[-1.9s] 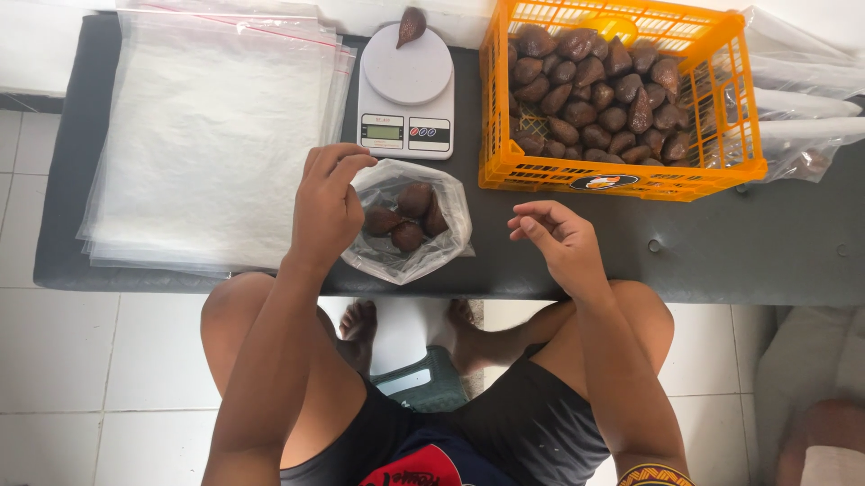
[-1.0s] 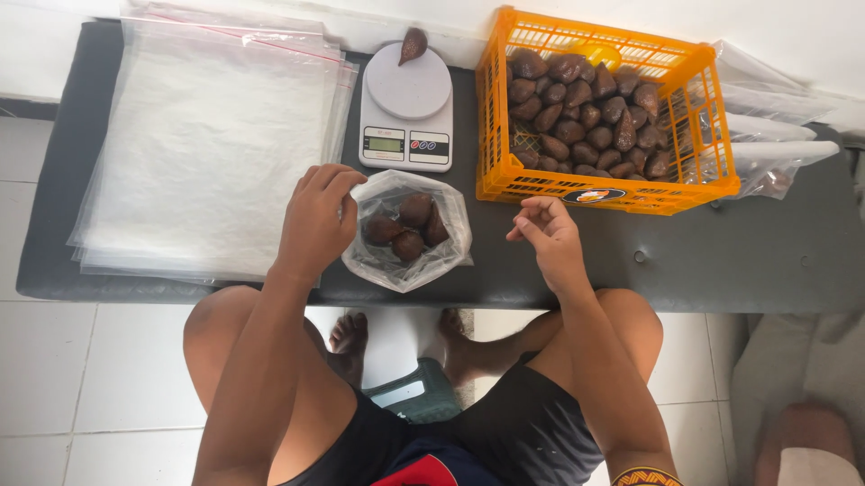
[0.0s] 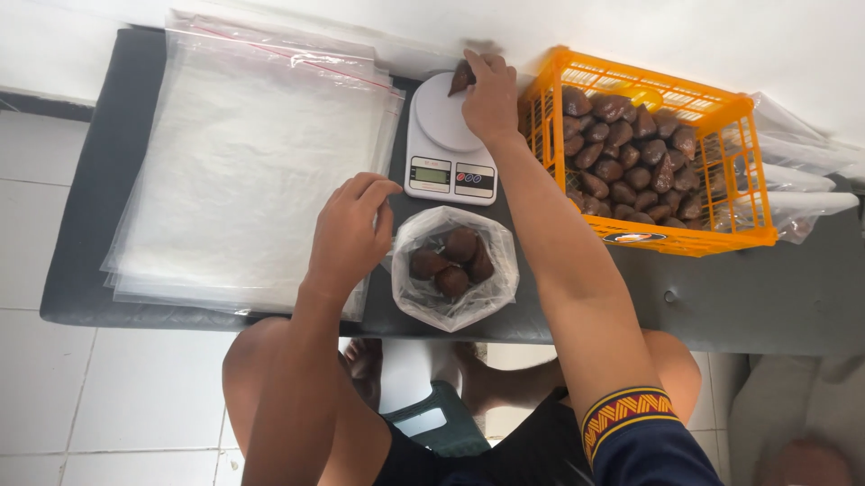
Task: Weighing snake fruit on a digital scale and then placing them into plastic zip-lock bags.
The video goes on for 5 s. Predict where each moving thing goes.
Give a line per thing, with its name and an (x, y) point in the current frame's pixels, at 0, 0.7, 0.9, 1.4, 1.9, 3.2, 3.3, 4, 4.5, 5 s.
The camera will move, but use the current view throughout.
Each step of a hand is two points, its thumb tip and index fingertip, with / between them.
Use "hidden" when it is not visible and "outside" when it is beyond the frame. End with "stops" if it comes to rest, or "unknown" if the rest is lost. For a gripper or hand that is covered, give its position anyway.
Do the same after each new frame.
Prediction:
brown snake fruit: (462, 77) (482, 136) (502, 184) (536, 249) (504, 250) (456, 254) (456, 254) hidden hidden hidden
clear zip-lock bag of snake fruit: (454, 267) (454, 267) (454, 267) (463, 264) (448, 263) (453, 253) (452, 254) (476, 271) (477, 272) (480, 265)
left hand: (379, 205)/(397, 193) (390, 200)/(410, 187) (417, 213)/(439, 199) (435, 228)/(461, 221) (431, 261)/(448, 245) (380, 215)/(381, 206) (377, 225)/(378, 224) (437, 265)/(433, 260) (447, 267)/(437, 258) (369, 243)/(375, 236)
right hand: (477, 86)/(468, 52) (504, 134)/(473, 125) (525, 183)/(489, 170) (527, 262)/(544, 234) (511, 266)/(517, 235) (515, 246)/(523, 235) (517, 253)/(520, 250) (515, 267)/(512, 259) (515, 276)/(509, 261) (580, 252)/(572, 235)

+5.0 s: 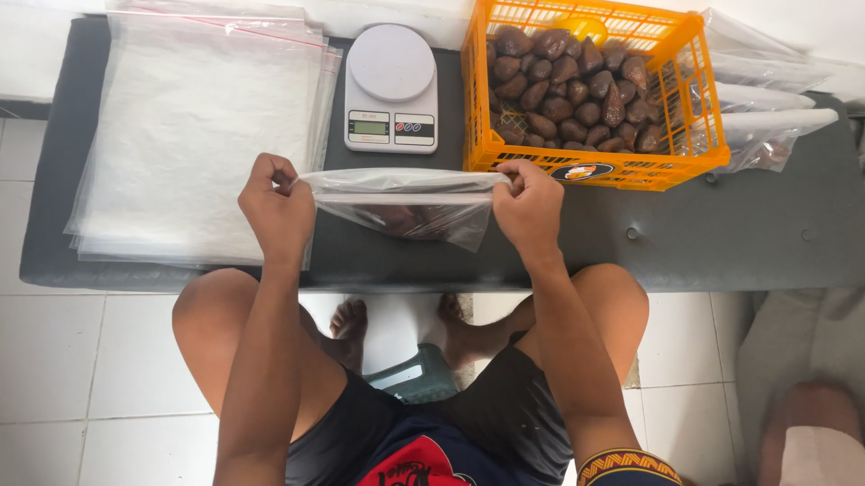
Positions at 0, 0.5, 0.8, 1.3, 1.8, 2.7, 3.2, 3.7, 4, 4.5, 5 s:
clear zip-lock bag of snake fruit: (403, 205) (417, 197) (416, 195) (421, 200) (414, 201) (426, 212) (418, 199) outside (273, 76) (286, 89) (269, 83)
left hand: (295, 192)/(296, 184) (317, 174)/(339, 180) (305, 181)/(331, 178) (318, 197)/(322, 190) (316, 189)/(332, 173) (327, 214)/(326, 198) (295, 182)/(301, 178) outside (201, 101)/(189, 98) (243, 136)/(236, 131) (175, 127)/(158, 114)
right hand: (508, 187)/(501, 171) (510, 183)/(498, 181) (525, 187)/(503, 173) (533, 189)/(524, 177) (526, 196)/(510, 176) (528, 202)/(534, 190) (534, 188)/(529, 179) outside (360, 79)/(357, 66) (362, 79)/(360, 69) (394, 86)/(384, 70)

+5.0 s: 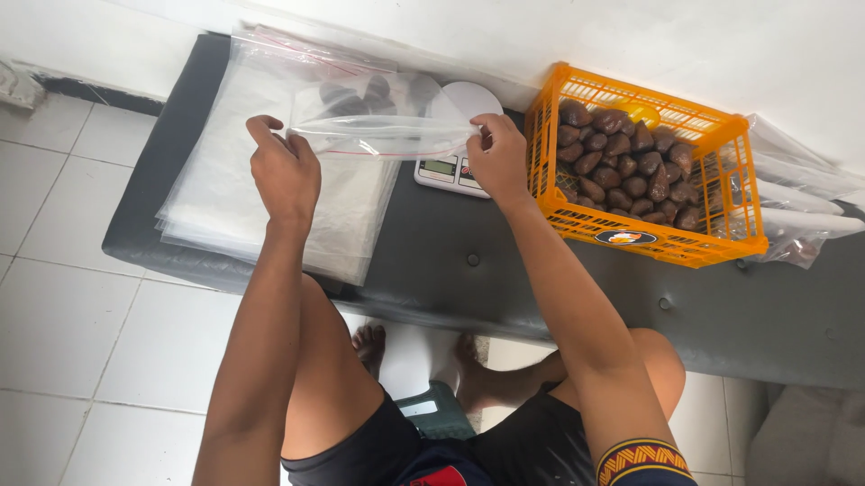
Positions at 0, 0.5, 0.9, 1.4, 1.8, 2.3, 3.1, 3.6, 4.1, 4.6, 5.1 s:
clear zip-lock bag of snake fruit: (378, 119) (396, 124) (395, 134) (390, 130) (395, 132) (388, 130) (400, 151) (396, 146) (412, 166) (403, 162) (407, 169)
left hand: (287, 142)/(277, 128) (322, 154)/(322, 144) (377, 173)/(366, 166) (304, 147)/(303, 150) (332, 149)/(326, 146) (302, 161)/(296, 169) (355, 198)/(356, 172) (305, 191)/(314, 187) (351, 199)/(358, 191) (344, 211)/(350, 192) (360, 215)/(356, 204)
right hand: (478, 138)/(473, 123) (475, 152)/(475, 146) (441, 163)/(446, 151) (491, 158)/(487, 143) (466, 161)/(478, 151) (480, 169)/(488, 157) (456, 190)/(461, 178) (505, 187)/(503, 185) (495, 193)/(496, 185) (473, 221)/(467, 206) (468, 224)/(475, 213)

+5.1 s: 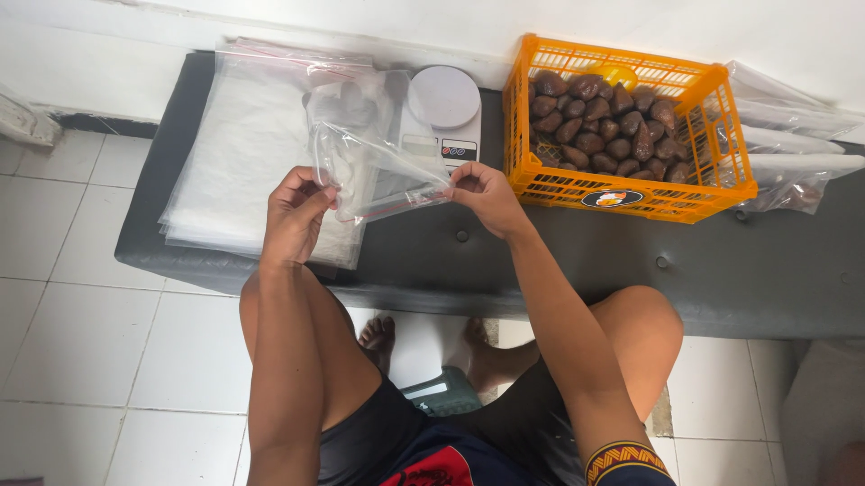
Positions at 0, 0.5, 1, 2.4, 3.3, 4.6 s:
clear zip-lock bag of snake fruit: (374, 146) (373, 136) (388, 145) (409, 141) (402, 139) (406, 149)
left hand: (334, 193)/(329, 184) (274, 193)/(281, 186) (324, 219)/(328, 197) (489, 161)/(486, 165) (487, 161)/(490, 168) (496, 157)/(493, 166)
right hand: (443, 196)/(449, 184) (474, 167)/(473, 167) (483, 173)/(490, 171) (511, 195)/(513, 189) (492, 193)/(497, 175) (515, 182)/(515, 183)

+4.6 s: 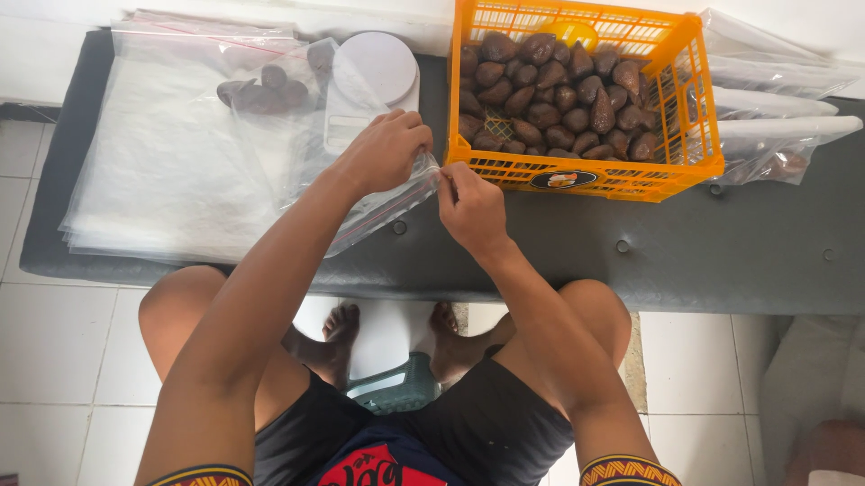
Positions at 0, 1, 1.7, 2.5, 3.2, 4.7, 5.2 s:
clear zip-lock bag of snake fruit: (314, 142) (312, 141) (321, 159) (318, 161) (321, 159) (205, 63) (216, 86)
left hand: (423, 145)/(422, 155) (426, 153)/(429, 153) (305, 271)/(292, 262) (339, 265)/(345, 271) (326, 278)/(326, 288) (35, 75)/(30, 95) unknown
right hand: (442, 174)/(442, 176) (442, 174)/(442, 176) (451, 183)/(451, 182) (353, 272)/(359, 272) (383, 211)/(384, 215) (400, 29)/(398, 43) outside

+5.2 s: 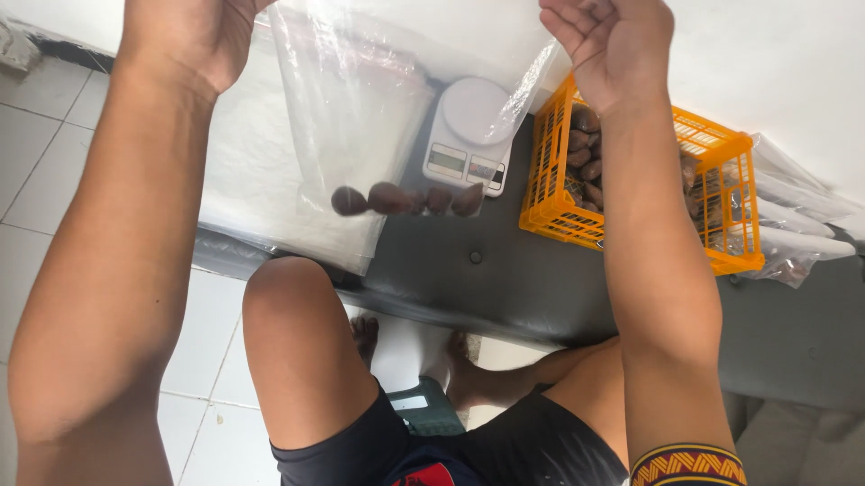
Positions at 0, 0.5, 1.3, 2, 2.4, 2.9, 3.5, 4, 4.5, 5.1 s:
clear zip-lock bag of snake fruit: (406, 108) (358, 22) (354, 150) (350, 163) (348, 163) (352, 160) (350, 159) (351, 158) (346, 149) (343, 159)
right hand: outside outside/(529, 1) (402, 146)/(412, 116) (348, 156)/(354, 117) (348, 155)/(354, 119) (357, 114)/(354, 73) (351, 115)/(354, 77) (351, 112)/(359, 75) (350, 177)/(349, 143) (405, 248)/(406, 210)

